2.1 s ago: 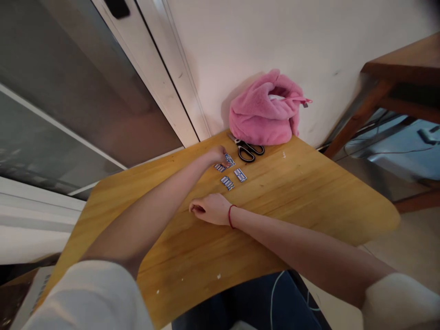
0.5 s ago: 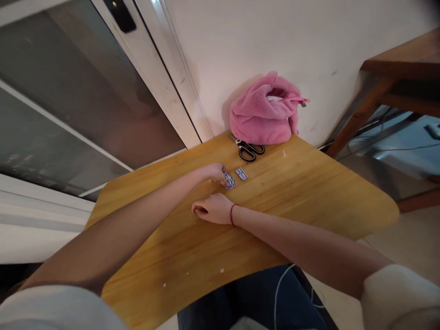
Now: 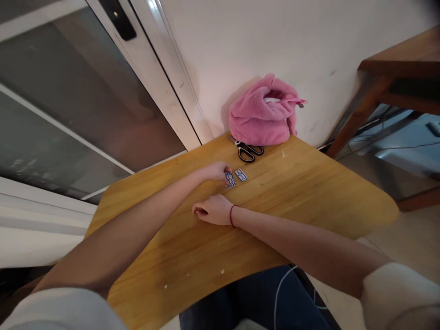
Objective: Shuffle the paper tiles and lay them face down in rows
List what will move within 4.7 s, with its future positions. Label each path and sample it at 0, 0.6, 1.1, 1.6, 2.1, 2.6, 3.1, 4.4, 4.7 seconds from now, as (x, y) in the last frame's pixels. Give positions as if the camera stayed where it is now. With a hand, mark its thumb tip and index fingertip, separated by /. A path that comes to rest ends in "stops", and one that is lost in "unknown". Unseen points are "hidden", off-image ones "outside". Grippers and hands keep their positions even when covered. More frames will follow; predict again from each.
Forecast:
blue and white paper tiles: (230, 179) (241, 174) (242, 174) (245, 174) (194, 188) (195, 209) (197, 206) (197, 212) (198, 211)
left hand: (230, 184)/(231, 177) (241, 179)/(236, 175) (242, 180)/(239, 177) (242, 180)/(244, 171) (201, 191)/(198, 191) (196, 210)/(194, 211) (194, 212)/(194, 211) (197, 215)/(197, 210) (197, 215)/(196, 210)
right hand: (199, 211)/(195, 213) (199, 212)/(195, 214) (199, 211)/(196, 213) (199, 211)/(195, 213) (199, 209)/(194, 210) (198, 212)/(198, 203) (202, 207)/(204, 203) (200, 207)/(202, 207) (200, 203)/(203, 206)

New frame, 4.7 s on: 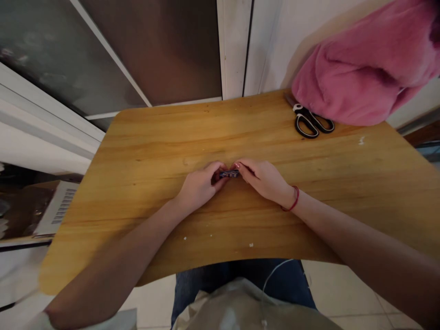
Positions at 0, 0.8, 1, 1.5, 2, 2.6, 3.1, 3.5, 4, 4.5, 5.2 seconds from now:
blue and white paper tiles: (229, 174) (230, 175) (229, 175) (230, 175) (232, 174) (232, 174) (224, 172) (231, 178) (232, 174) (229, 168) (227, 164)
left hand: (226, 178)/(225, 172) (225, 180)/(224, 176) (225, 179)/(224, 175) (225, 179)/(228, 170) (227, 179)/(230, 168) (225, 179)/(228, 170) (223, 174)/(227, 173) (219, 173)/(227, 173) (233, 177)/(240, 164) (233, 176)/(236, 166) (231, 170)/(231, 159)
right hand: (236, 166)/(234, 171) (239, 165)/(236, 175) (238, 166)/(234, 173) (238, 166)/(234, 173) (241, 161)/(237, 173) (232, 179)/(232, 171) (232, 173)/(234, 175) (232, 171)/(230, 178) (234, 170)/(232, 179) (232, 177)/(227, 175) (231, 175)/(221, 171)

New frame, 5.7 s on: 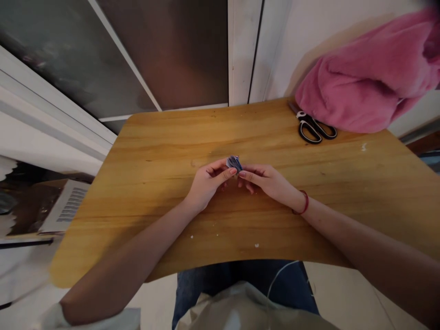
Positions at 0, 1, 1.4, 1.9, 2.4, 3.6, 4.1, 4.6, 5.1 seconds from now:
blue and white paper tiles: (234, 165) hidden hidden hidden (234, 148) (231, 182) (231, 188) (235, 193) (236, 183)
left hand: (238, 169)/(239, 164) (183, 138)/(187, 134) (185, 139)/(192, 137) (192, 140)/(199, 139) (186, 141)/(193, 137) (210, 155)/(214, 149) (267, 284)/(284, 254) (241, 190)/(242, 159) (231, 174)/(231, 168)
right hand: (239, 173)/(231, 178) (206, 164)/(201, 150) (230, 126)/(233, 116) (218, 204)/(208, 182) (207, 176)/(206, 152) (244, 127)/(243, 114) (234, 168)/(221, 165) (279, 140)/(259, 142) (247, 166)/(241, 159)

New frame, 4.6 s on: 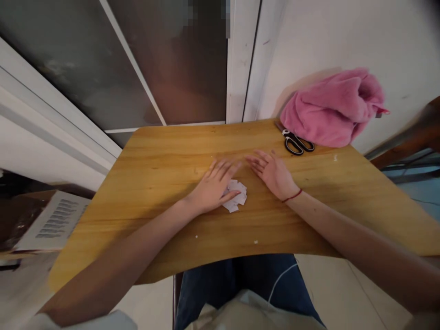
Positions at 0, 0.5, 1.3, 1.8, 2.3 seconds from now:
blue and white paper tiles: (235, 195) (236, 186) (236, 195) (233, 209) (236, 222)
left hand: (240, 193)/(240, 166) (232, 179)/(231, 174) (246, 194)/(238, 178) (241, 205)/(237, 198) (241, 210)/(237, 209)
right hand: (269, 152)/(254, 153) (244, 172)/(239, 167) (258, 172)/(254, 167) (264, 196)/(265, 186) (259, 207)/(257, 194)

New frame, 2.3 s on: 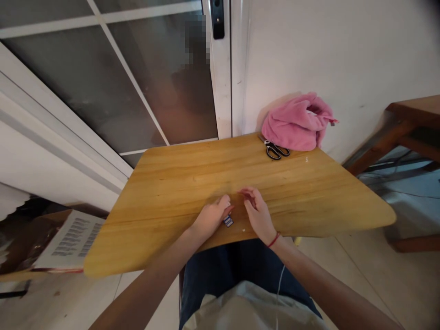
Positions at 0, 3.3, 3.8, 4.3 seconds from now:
blue and white paper tiles: (227, 214) hidden hidden (227, 161)
left hand: (231, 206)/(229, 207) (230, 140)/(228, 123) (224, 168)/(221, 148) (230, 157)/(228, 142)
right hand: (244, 201)/(242, 192) (228, 138)/(205, 133) (227, 157)/(218, 142) (229, 154)/(222, 141)

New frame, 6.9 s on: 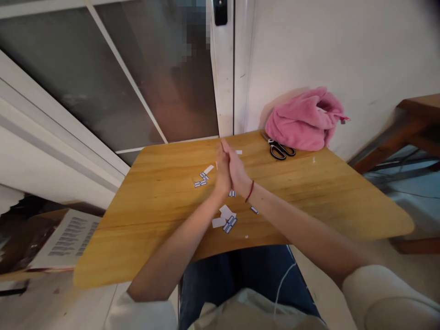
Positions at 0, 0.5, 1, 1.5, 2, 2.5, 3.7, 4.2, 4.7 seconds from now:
blue and white paper tiles: (224, 189) (225, 187) (226, 182) (225, 178) (229, 186) stops

